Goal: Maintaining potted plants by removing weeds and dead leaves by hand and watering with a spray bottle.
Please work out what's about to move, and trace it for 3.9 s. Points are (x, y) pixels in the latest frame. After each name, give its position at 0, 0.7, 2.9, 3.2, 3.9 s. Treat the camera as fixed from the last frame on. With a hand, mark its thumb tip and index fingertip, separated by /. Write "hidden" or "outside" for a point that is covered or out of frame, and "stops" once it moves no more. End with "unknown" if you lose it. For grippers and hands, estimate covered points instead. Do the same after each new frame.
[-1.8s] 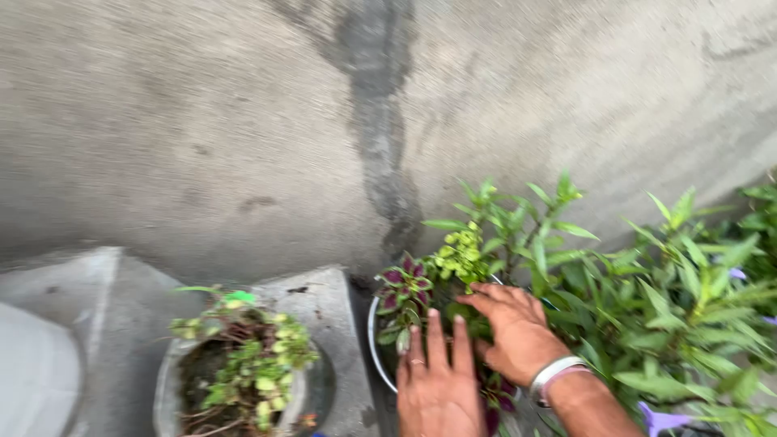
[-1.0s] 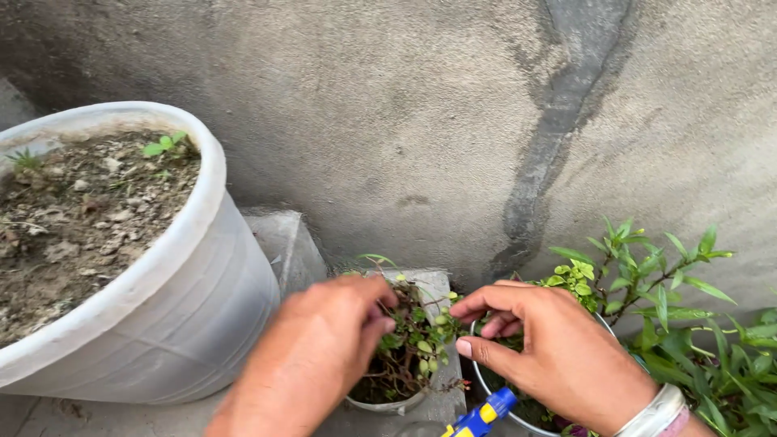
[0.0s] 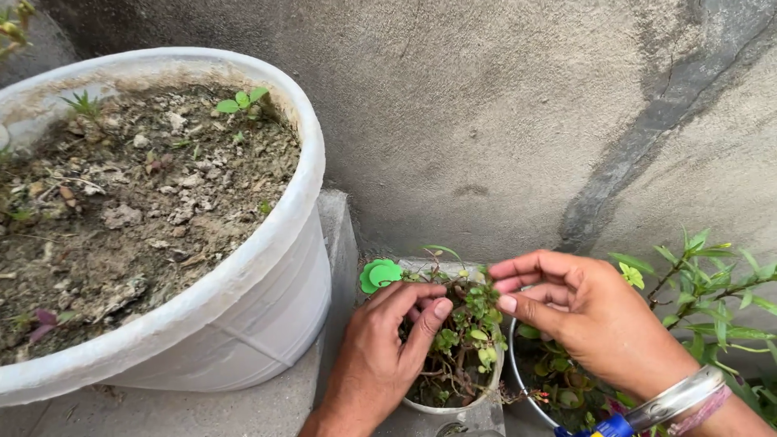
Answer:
yellow and blue spray bottle: (603, 430) (603, 430) hidden (656, 405) (720, 406)
left hand: (447, 308)/(439, 293) (454, 322)/(444, 303) (442, 298)/(435, 270) stops
right hand: (506, 302)/(492, 274) (522, 309)/(520, 263) unknown

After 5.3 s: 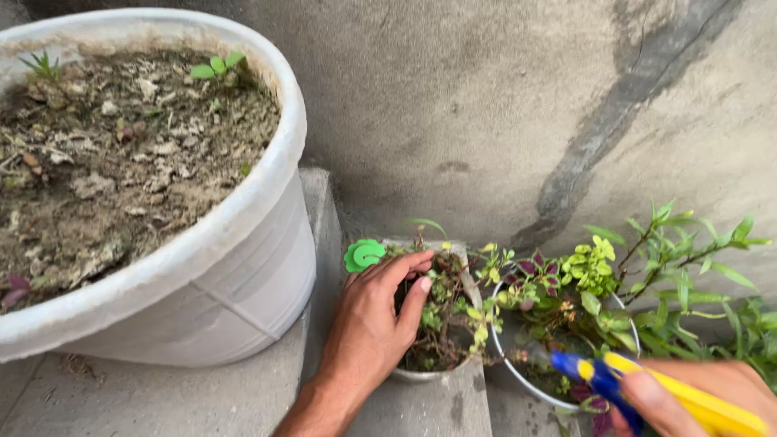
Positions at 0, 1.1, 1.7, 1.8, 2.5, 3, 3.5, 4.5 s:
yellow and blue spray bottle: (649, 398) (720, 425) (674, 436) (662, 431) (692, 424) (658, 411) outside outside
left hand: (425, 281)/(427, 255) (415, 281)/(420, 264) (407, 281)/(418, 262) (408, 281)/(419, 261) (410, 283)/(421, 262) (412, 283)/(425, 263) (411, 279)/(423, 255) (424, 290)/(421, 255)
right hand: (640, 376)/(634, 400) (662, 334)/(640, 370) (633, 376)/(614, 401) (628, 375)/(628, 404) (667, 367)/(633, 383) (652, 375)/(653, 401) outside/(522, 400) unknown

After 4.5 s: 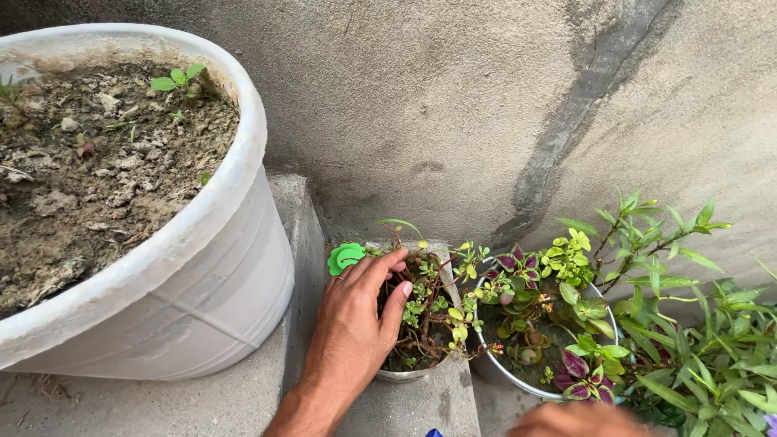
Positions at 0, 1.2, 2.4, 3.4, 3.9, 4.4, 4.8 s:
thin green grass weed: (408, 226) (411, 237) (470, 213) hidden hidden hidden hidden
left hand: (405, 287)/(401, 253) (408, 326)/(426, 300) (415, 332)/(422, 303) (387, 284)/(361, 234) (382, 288)/(359, 250) (401, 283)/(395, 253) (387, 280)/(376, 248)

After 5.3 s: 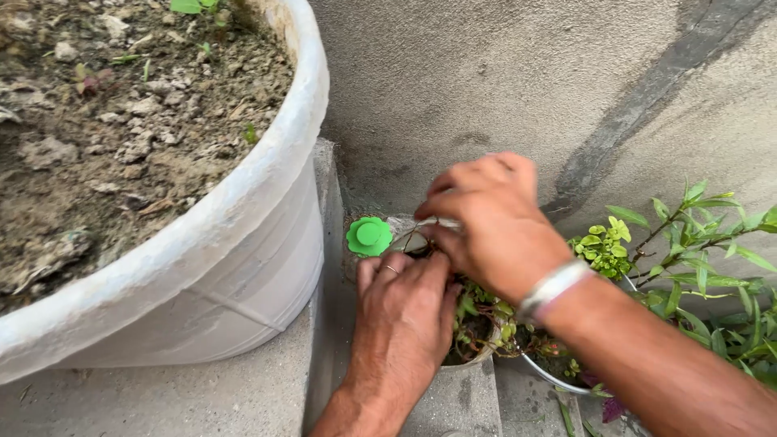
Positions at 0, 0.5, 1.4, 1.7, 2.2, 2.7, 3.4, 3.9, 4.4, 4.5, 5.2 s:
left hand: (449, 291)/(444, 277) (456, 302)/(442, 297) (411, 247)/(404, 243) (416, 235)/(410, 226) (432, 245)/(427, 229) (445, 276)/(450, 242) (417, 283)/(408, 276) (384, 297)/(393, 283) (394, 291)/(398, 281) (396, 289)/(403, 273) (449, 252)/(443, 221)
right hand: (431, 234)/(424, 220) (424, 240)/(423, 230) (442, 241)/(436, 201) (449, 297)/(453, 273) (440, 282)/(449, 253) (576, 275)/(570, 260) outside/(573, 435) (538, 377)/(526, 344) (458, 325)/(455, 288) (458, 316)/(449, 280) (446, 284)/(448, 256)

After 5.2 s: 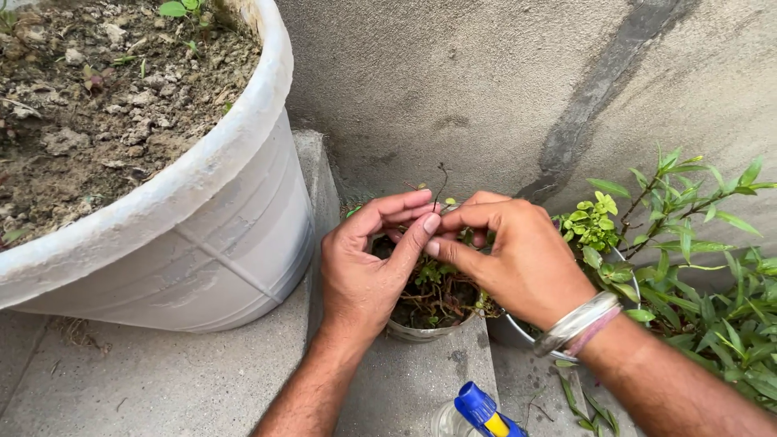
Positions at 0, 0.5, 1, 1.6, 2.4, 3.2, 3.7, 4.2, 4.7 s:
crooked dry twig with dark tip: (439, 198) (469, 193) (476, 159) (503, 112) (511, 408) stops
left hand: (432, 220)/(426, 193) (432, 235)/(434, 223) (439, 237)/(428, 211) (377, 210)/(400, 197) (407, 215)/(402, 207) (415, 233)/(409, 212) (413, 226)/(407, 206) (446, 279)/(424, 248) (405, 235)/(393, 195)
right hand: (433, 250)/(435, 226) (448, 220)/(452, 216) (455, 180)/(456, 185) (556, 68)/(539, 78) (587, 384)/(587, 356) (468, 303)/(476, 284) (436, 280)/(433, 244) (460, 250)/(464, 234) (459, 269)/(460, 237)

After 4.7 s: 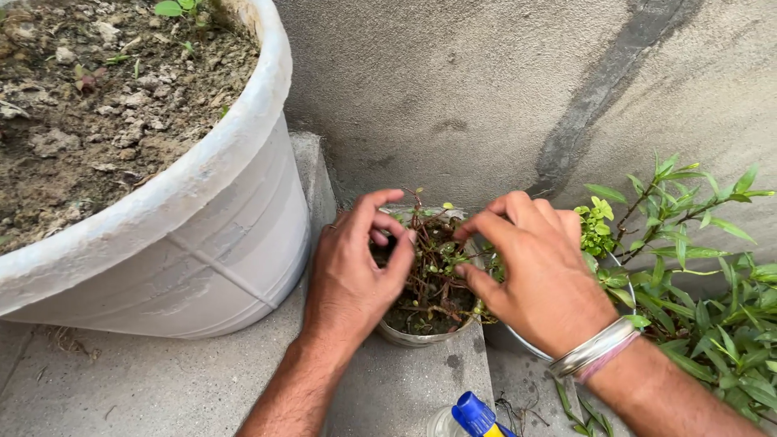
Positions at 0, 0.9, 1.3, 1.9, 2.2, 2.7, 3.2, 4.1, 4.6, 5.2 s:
thin reddish-brown dead stem: hidden (444, 221) (628, 149) (526, 409) stops
left hand: (410, 239)/(399, 198) (426, 226)/(411, 194) (383, 201)/(385, 180) (381, 204)/(378, 182) (397, 213)/(389, 192) (365, 201)/(381, 184) (381, 208)/(389, 190) (396, 229)/(398, 210) (417, 221)/(418, 203) (405, 212)/(407, 194)
right hand: (464, 274)/(466, 242) (435, 245)/(446, 213) (640, 180)/(636, 155) unknown

